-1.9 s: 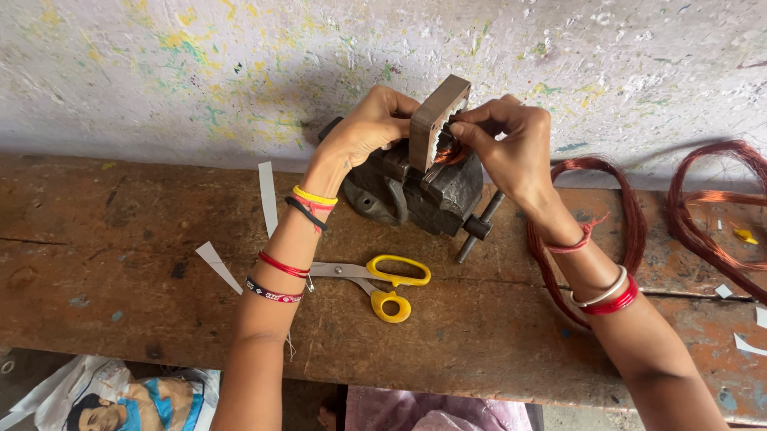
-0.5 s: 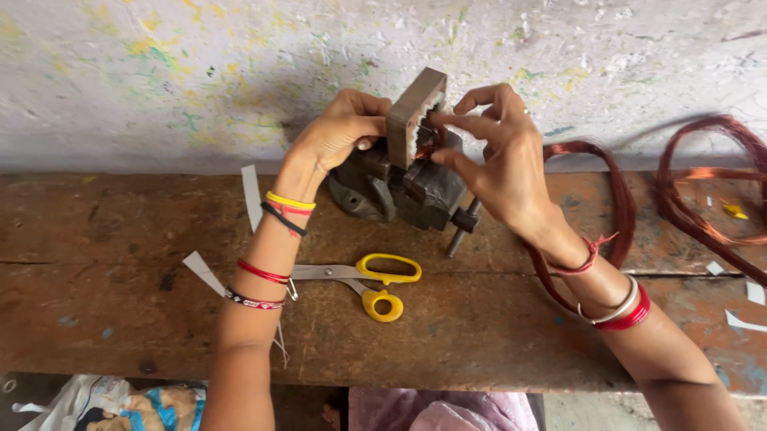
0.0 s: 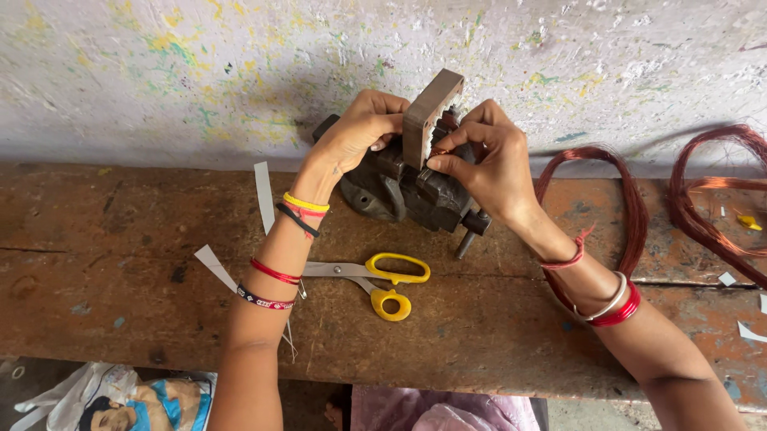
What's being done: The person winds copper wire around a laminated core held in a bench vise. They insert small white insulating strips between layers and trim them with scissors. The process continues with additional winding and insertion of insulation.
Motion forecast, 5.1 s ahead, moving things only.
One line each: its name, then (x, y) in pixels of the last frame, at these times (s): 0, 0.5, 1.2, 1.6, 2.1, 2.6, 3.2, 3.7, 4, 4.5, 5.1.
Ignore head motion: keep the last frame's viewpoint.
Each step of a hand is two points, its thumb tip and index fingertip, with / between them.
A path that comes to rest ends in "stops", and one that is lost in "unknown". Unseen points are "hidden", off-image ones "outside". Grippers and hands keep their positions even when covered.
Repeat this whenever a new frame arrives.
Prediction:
small copper wire coil: (440, 146) (435, 136) (444, 129) stops
left hand: (414, 122)/(420, 129) (414, 123)/(422, 131) (413, 125)/(417, 135) (406, 126)/(410, 133) (391, 165)/(406, 133) (415, 172)/(406, 138) (412, 173)/(401, 149) (413, 174)/(402, 148) (410, 173)/(398, 145) (411, 173)/(395, 150) (414, 175)/(393, 151)
right hand: (430, 165)/(438, 145) (434, 162)/(436, 153) (444, 155)/(447, 144) (445, 171)/(445, 161) (439, 169)/(443, 152) (433, 171)/(438, 149) (432, 172)/(435, 151) stops

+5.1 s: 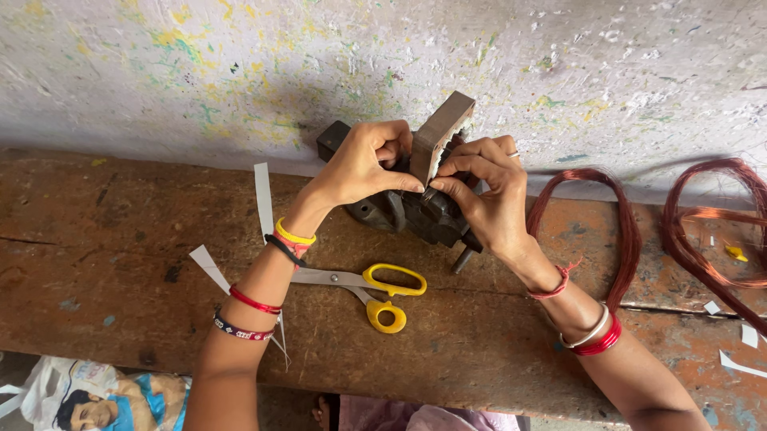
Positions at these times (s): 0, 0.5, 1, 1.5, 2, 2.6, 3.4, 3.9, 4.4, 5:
small copper wire coil: (454, 147) (457, 147) (452, 155) (454, 156) (454, 155) (452, 159) (455, 157) (452, 159) stops
left hand: (421, 186)/(401, 160) (424, 188)/(404, 164) (421, 144)/(400, 159) (424, 144)/(427, 154) (420, 144)/(422, 149) (418, 148)/(426, 154) (419, 138)/(424, 143) (419, 145)/(423, 151) (423, 135)/(427, 148) (423, 143)/(427, 147)
right hand: (434, 184)/(444, 170) (438, 182)/(447, 168) (454, 173)/(460, 165) (458, 173)/(463, 180) (451, 178)/(459, 186) (465, 172)/(458, 160) (450, 179)/(447, 165) (448, 181)/(443, 164) (439, 191)/(440, 156) (456, 180)/(444, 148)

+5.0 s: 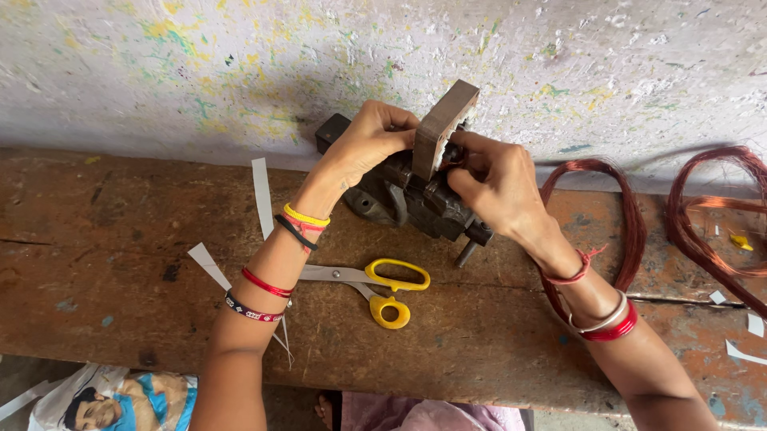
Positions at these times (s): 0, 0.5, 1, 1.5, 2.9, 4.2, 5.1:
right hand: (460, 174)/(448, 141) (446, 185)/(442, 152) (447, 189)/(444, 157) (451, 187)/(444, 156) (453, 163)/(449, 161) (455, 159)/(448, 154) (452, 161)/(437, 155)

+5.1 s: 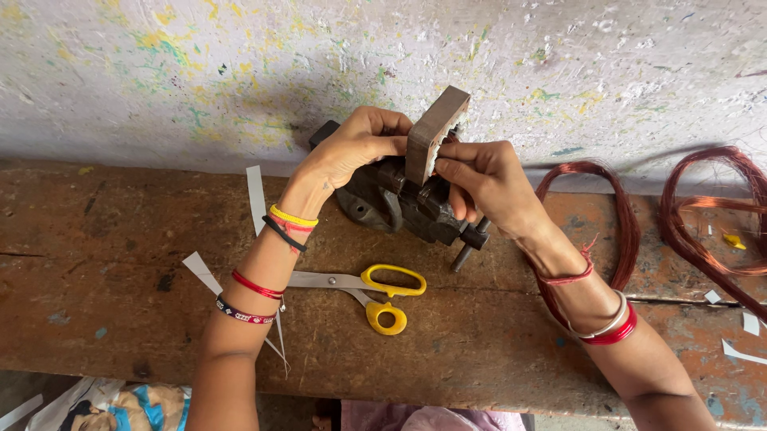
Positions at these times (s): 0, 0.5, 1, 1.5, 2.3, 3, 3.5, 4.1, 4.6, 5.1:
left hand: (414, 146)/(419, 147) (414, 146)/(404, 151) (416, 149)/(423, 149) (418, 145)/(424, 148) (414, 149)/(420, 151) (425, 136)/(426, 145) (422, 134)/(425, 144) (417, 150)/(424, 151) (414, 145)/(420, 153) (422, 135)/(428, 139)
right hand: (442, 166)/(428, 160) (440, 170)/(430, 164) (442, 159)/(441, 164) (444, 157)/(446, 159) (453, 175)/(442, 166) (458, 192)/(429, 162) (466, 194)/(428, 160) (461, 181)/(445, 162) (447, 159)/(440, 172) (449, 150)/(442, 165)

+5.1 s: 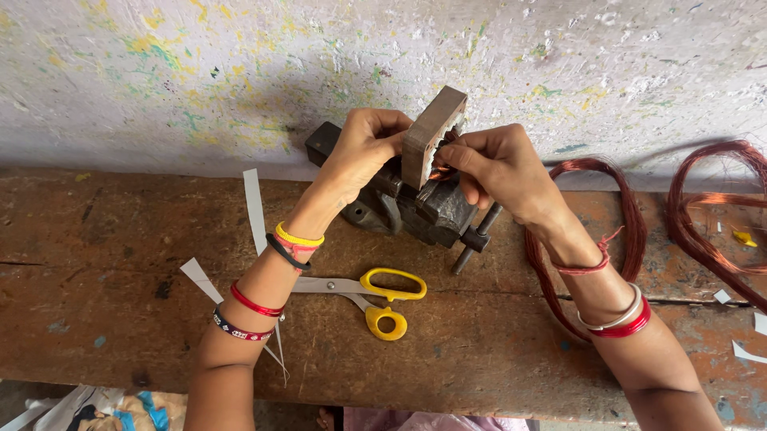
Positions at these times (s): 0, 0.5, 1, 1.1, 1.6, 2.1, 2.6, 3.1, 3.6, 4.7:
left hand: (418, 136)/(424, 141) (416, 140)/(424, 143) (416, 136)/(425, 138) (416, 136)/(422, 143) (415, 145)/(423, 147) (412, 147)/(420, 151) (409, 141)/(415, 148) (410, 144)/(412, 150) (412, 148)/(416, 150) (414, 142)/(418, 148)
right hand: (445, 152)/(439, 167) (439, 152)/(436, 167) (439, 156)/(435, 163) (438, 155)/(435, 163) (435, 167)/(432, 165) (444, 167)/(437, 164) (441, 177)/(435, 169) (449, 174)/(443, 168) (440, 167)/(436, 170) (460, 144)/(468, 136)

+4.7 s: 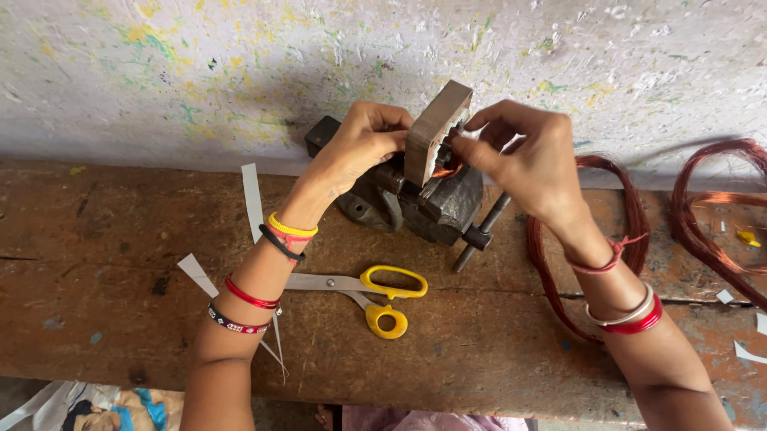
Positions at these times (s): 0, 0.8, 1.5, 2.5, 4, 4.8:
left hand: (416, 139)/(421, 145) (418, 141)/(428, 135) (416, 144)/(421, 144) (419, 137)/(420, 128) (417, 139)/(427, 130) (413, 139)/(430, 133)
right hand: (463, 142)/(471, 134) (454, 149)/(463, 137) (458, 149)/(458, 138) (452, 149)/(455, 134) (464, 136)/(463, 133) (480, 134)/(480, 131)

